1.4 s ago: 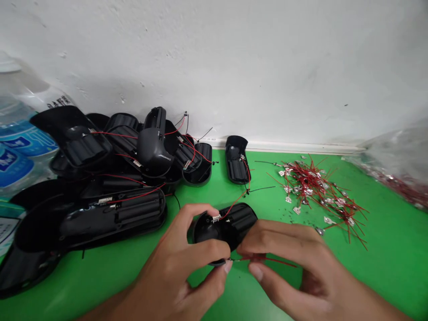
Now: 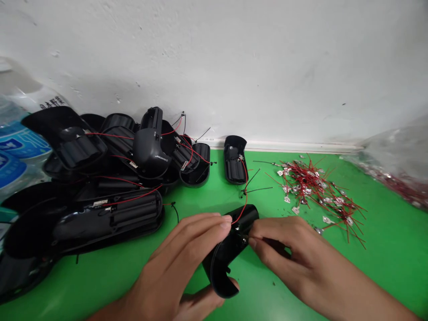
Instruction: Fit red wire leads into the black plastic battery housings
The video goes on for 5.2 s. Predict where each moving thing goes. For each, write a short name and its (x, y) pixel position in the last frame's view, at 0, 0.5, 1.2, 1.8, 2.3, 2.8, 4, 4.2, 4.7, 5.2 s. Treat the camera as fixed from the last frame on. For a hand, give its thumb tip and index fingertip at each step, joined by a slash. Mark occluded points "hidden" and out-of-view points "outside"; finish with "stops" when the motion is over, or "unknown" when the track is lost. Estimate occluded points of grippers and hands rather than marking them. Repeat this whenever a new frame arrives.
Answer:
black plastic battery housing: (229, 250) (228, 252) (237, 263) (228, 243) (228, 248) (226, 247) (225, 242) stops
red wire lead with metal contact: (246, 240) (244, 242) hidden hidden hidden hidden (253, 231) (261, 235) (250, 239) (263, 238)
left hand: (236, 275)/(235, 225) (225, 278)/(229, 242) (257, 295)/(253, 245) (227, 262)/(225, 222) (239, 273)/(229, 227) (243, 272)/(228, 224) (232, 263)/(224, 220) (233, 267)/(224, 221) (237, 270)/(222, 218) (232, 265)/(222, 219)
right hand: (253, 239)/(260, 268) (251, 245)/(255, 271) (257, 257)/(250, 275) (253, 241)/(255, 253) (267, 244)/(254, 261) (271, 243)/(252, 258) (255, 238)/(252, 240) (253, 240)/(242, 241) (251, 237)/(240, 240) (248, 234)/(242, 240)

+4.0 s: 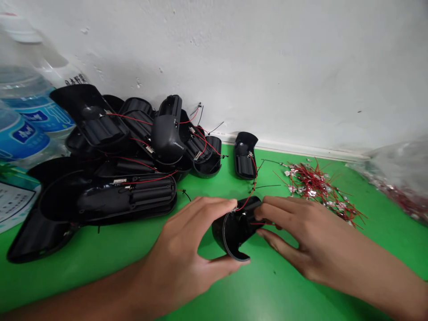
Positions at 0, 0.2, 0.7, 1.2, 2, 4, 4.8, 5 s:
black plastic battery housing: (245, 156) (245, 156) (245, 156) (245, 156) (245, 156) (245, 156) (253, 275) (251, 266)
red wire lead with metal contact: (259, 223) (268, 226) (258, 229) (271, 229) hidden hidden hidden hidden
left hand: (239, 249)/(238, 208) (241, 252)/(238, 209) (243, 255)/(235, 206) (239, 251)/(236, 207) (235, 251)/(230, 207) (255, 318)/(251, 265) (237, 273)/(247, 246) (233, 265)/(242, 236)

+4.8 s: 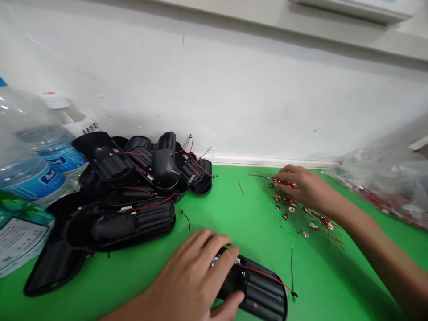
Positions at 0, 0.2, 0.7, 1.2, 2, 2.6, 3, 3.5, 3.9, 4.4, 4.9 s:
black plastic battery housing: (251, 285) (248, 276) (236, 266) (232, 271) (231, 263) (235, 261) (236, 263) (236, 266) (236, 261) (237, 258) (240, 257)
left hand: (234, 283)/(240, 255) (230, 275)/(235, 246) (229, 269)/(232, 249) (239, 265)/(233, 252) (250, 289)/(230, 238) (260, 302)/(229, 246) (255, 290)/(229, 246) (258, 290)/(228, 240) (250, 277)/(226, 232) (253, 281)/(225, 230) (247, 277)/(225, 231)
right hand: (277, 183)/(271, 183) (274, 180)/(271, 184) (238, 258)/(241, 264) (242, 254)/(251, 275) (251, 257)/(258, 277) (251, 258)/(252, 284) (230, 268)/(240, 271) (244, 259)/(248, 283) (244, 253)/(249, 278) (262, 252)/(251, 271) (245, 261)/(238, 260)

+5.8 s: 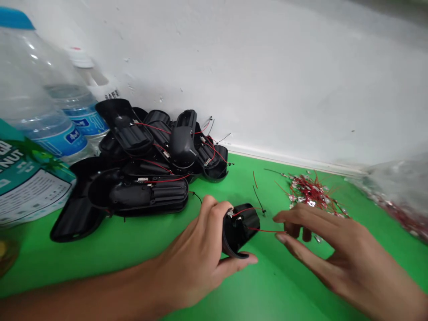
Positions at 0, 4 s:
left hand: (257, 255)/(235, 211) (223, 250)/(239, 258)
right hand: (275, 232)/(270, 228) (294, 198)/(295, 202)

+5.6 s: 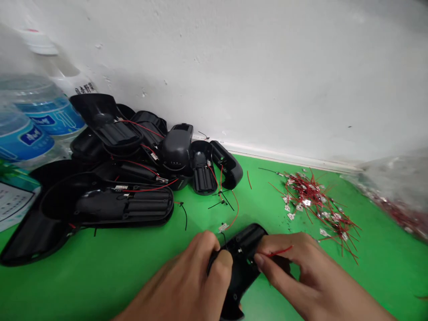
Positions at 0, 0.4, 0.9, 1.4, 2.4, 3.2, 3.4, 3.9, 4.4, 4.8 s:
black plastic battery housing: (239, 266) (237, 257) (236, 255) (238, 253) (241, 251) (236, 250) (237, 245) stops
red wire lead with metal contact: (274, 252) (268, 245) (266, 247) (271, 248) hidden (255, 269) (266, 246) stops
left hand: (201, 287)/(226, 256) (206, 286)/(226, 248) (211, 283)/(224, 246) (223, 287)/(225, 245) (241, 285)/(236, 250) (229, 279)/(224, 249) (229, 277)/(223, 246) (227, 278)/(223, 236) (225, 274)/(224, 245) (224, 266)/(225, 244)
right hand: (260, 255)/(261, 277) (254, 246)/(258, 271) (250, 241)/(259, 269) (255, 241)/(261, 269) (256, 255)/(261, 276) (251, 252)/(252, 271) (251, 250)/(251, 255) (251, 241)/(247, 249) (252, 240)/(243, 246) (252, 243)/(248, 249)

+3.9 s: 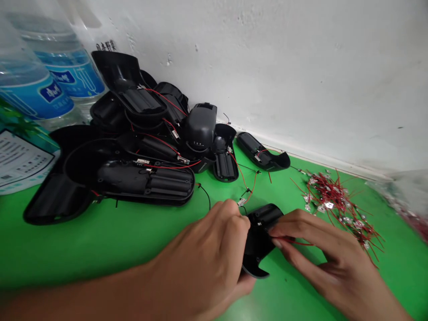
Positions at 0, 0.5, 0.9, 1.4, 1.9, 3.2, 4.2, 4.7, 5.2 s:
black plastic battery housing: (262, 152) (262, 152) (262, 152) (262, 152) (262, 152) (262, 152) (262, 152) (261, 152) (276, 275)
red wire lead with metal contact: (294, 243) (293, 240) (296, 242) (297, 247) (295, 247) (257, 246) hidden hidden hidden
left hand: (243, 267)/(250, 226) (244, 264)/(251, 235) (246, 256)/(252, 235) (241, 250)/(255, 234) (249, 264)/(253, 238) (244, 254)/(252, 230) (244, 305)/(242, 309) (250, 303)/(252, 291) (244, 294)/(272, 282)
right hand: (278, 235)/(273, 243) (279, 235)/(268, 240) (277, 237)/(273, 243) (282, 237)/(269, 240) (282, 238)/(271, 249) (269, 255)/(253, 229) unknown

